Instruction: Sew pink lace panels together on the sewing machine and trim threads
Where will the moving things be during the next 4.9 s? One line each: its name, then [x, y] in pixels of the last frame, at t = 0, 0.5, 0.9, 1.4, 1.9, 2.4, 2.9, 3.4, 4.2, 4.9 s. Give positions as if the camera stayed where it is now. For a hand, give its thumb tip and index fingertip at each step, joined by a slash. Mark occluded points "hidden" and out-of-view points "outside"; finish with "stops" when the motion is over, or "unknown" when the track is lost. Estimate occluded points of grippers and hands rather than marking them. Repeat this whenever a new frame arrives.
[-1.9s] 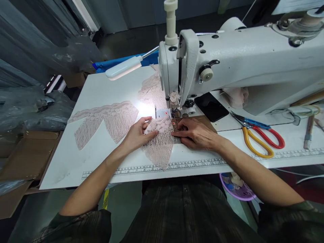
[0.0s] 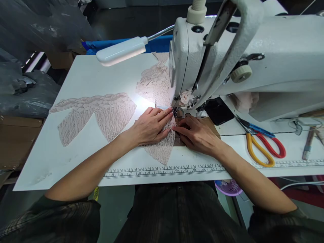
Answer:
pink lace panel: [162, 138] [161, 138] [161, 139] [161, 132] [160, 126] [159, 124] [160, 118] stops
left hand: [170, 131]/[174, 116] [171, 131]/[175, 116] [171, 133]/[175, 127] [171, 134]/[173, 120] [171, 127]/[172, 114] unknown
right hand: [181, 135]/[173, 131] [180, 135]/[173, 130] [181, 135]/[173, 130] [180, 130]/[174, 124] [180, 129]/[173, 121] [181, 129]/[173, 121] [187, 124]/[180, 118] [180, 138]/[175, 132] [177, 138]/[175, 138] [183, 137]/[175, 136]

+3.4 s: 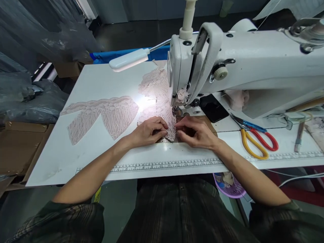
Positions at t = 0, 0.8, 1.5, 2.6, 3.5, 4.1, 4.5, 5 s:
pink lace panel: [160, 116] [161, 116] [160, 117] [159, 116] [161, 116] [159, 115] [157, 113] [157, 110]
left hand: [168, 134]/[166, 138] [167, 133]/[165, 137] [168, 136]/[164, 139] [168, 131]/[165, 134] [170, 137]/[172, 138] [171, 138]/[173, 138] [170, 135]/[172, 136] [170, 130]/[173, 131]
right hand: [178, 134]/[174, 128] [176, 134]/[174, 134] [181, 133]/[175, 132] [174, 140]/[172, 134] [179, 128]/[173, 121] [181, 130]/[172, 129] [180, 130]/[172, 126] [178, 125]/[172, 120]

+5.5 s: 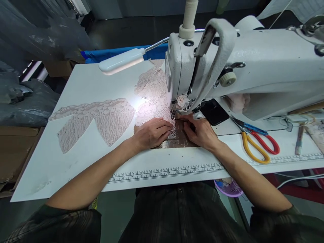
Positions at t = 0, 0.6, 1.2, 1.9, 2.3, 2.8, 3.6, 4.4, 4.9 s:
pink lace panel: [156, 112] [156, 113] [156, 113] [154, 109] [154, 108] [154, 106] [153, 105] [153, 104] [152, 107]
left hand: [171, 132]/[173, 132] [171, 134]/[170, 136] [172, 138]/[172, 137] [170, 133]/[172, 130] [169, 132]/[171, 127] [170, 131]/[171, 124] [171, 130]/[172, 121] [169, 127]/[168, 116] [163, 90]/[158, 97]
right hand: [185, 125]/[178, 117] [183, 127]/[174, 122] [181, 133]/[171, 130] [180, 129]/[171, 121] [179, 131]/[172, 124] [179, 128]/[171, 122] [186, 113]/[184, 121] [184, 124]/[180, 119] [182, 125]/[178, 117]

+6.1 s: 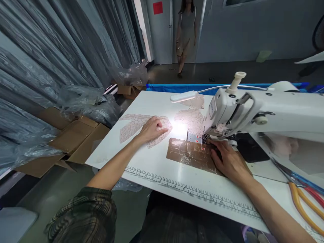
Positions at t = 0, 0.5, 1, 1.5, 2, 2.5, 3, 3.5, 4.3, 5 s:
pink lace panel: [145, 126] [145, 126] [145, 124] [146, 125] [146, 120] [71, 125] [167, 156] [196, 204] [199, 158] [186, 162]
left hand: [165, 129]/[161, 129] [165, 129]/[161, 131] [166, 130]/[161, 133] [162, 129]/[161, 134] [137, 111]/[138, 112] [52, 117]/[68, 112] [162, 137]/[164, 141] [191, 178]/[193, 171] [187, 142]/[186, 140] [191, 153]/[189, 143]
right hand: [213, 151]/[209, 142] [180, 145]/[175, 142] [176, 133]/[172, 125] [174, 137]/[169, 124] [168, 140]/[164, 133] [168, 140]/[164, 133] [167, 177]/[175, 176] [226, 234]/[226, 228] [224, 149]/[228, 150] [209, 167]/[204, 165]

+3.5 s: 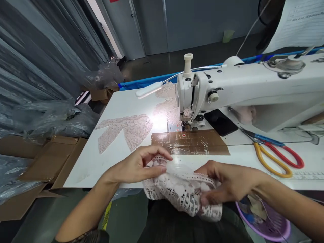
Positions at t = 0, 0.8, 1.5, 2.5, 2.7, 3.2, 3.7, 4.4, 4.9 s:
pink lace panel: [180, 190] [181, 145] [171, 153] stops
left hand: [168, 169]/[171, 161] [165, 134]/[165, 132] [172, 144]/[170, 135] [172, 142]/[166, 131] [171, 142]/[166, 131] [171, 141]/[166, 131] [171, 141]/[166, 131] [172, 142]/[166, 131] [174, 142]/[166, 131]
right hand: [203, 209]/[205, 202] [199, 132]/[203, 131] [189, 153]/[185, 151] [190, 143]/[182, 140] [190, 142]/[182, 139] [188, 143]/[181, 139] [186, 142]/[179, 134] [196, 136]/[185, 133] [193, 148]/[182, 148]

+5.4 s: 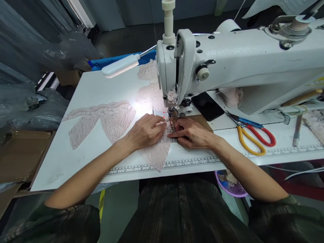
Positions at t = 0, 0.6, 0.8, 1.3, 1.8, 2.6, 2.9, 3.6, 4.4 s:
pink lace panel: [156, 143] [159, 136] [159, 136] [159, 136] [159, 136] [159, 127] [159, 125] [158, 120] [156, 118]
left hand: [164, 129]/[165, 127] [166, 123]/[169, 117] [166, 125]/[169, 117] [166, 125]/[170, 117] [167, 126]/[170, 124] [168, 124]/[169, 116] [167, 123]/[170, 115] [165, 138]/[163, 138] [169, 139]/[170, 131]
right hand: [178, 138]/[167, 139] [177, 132]/[167, 131] [176, 132]/[166, 130] [176, 131]/[167, 129] [177, 132]/[168, 130] [176, 127]/[168, 122] [177, 126]/[168, 122] [183, 123]/[176, 122] [172, 135]/[172, 135]

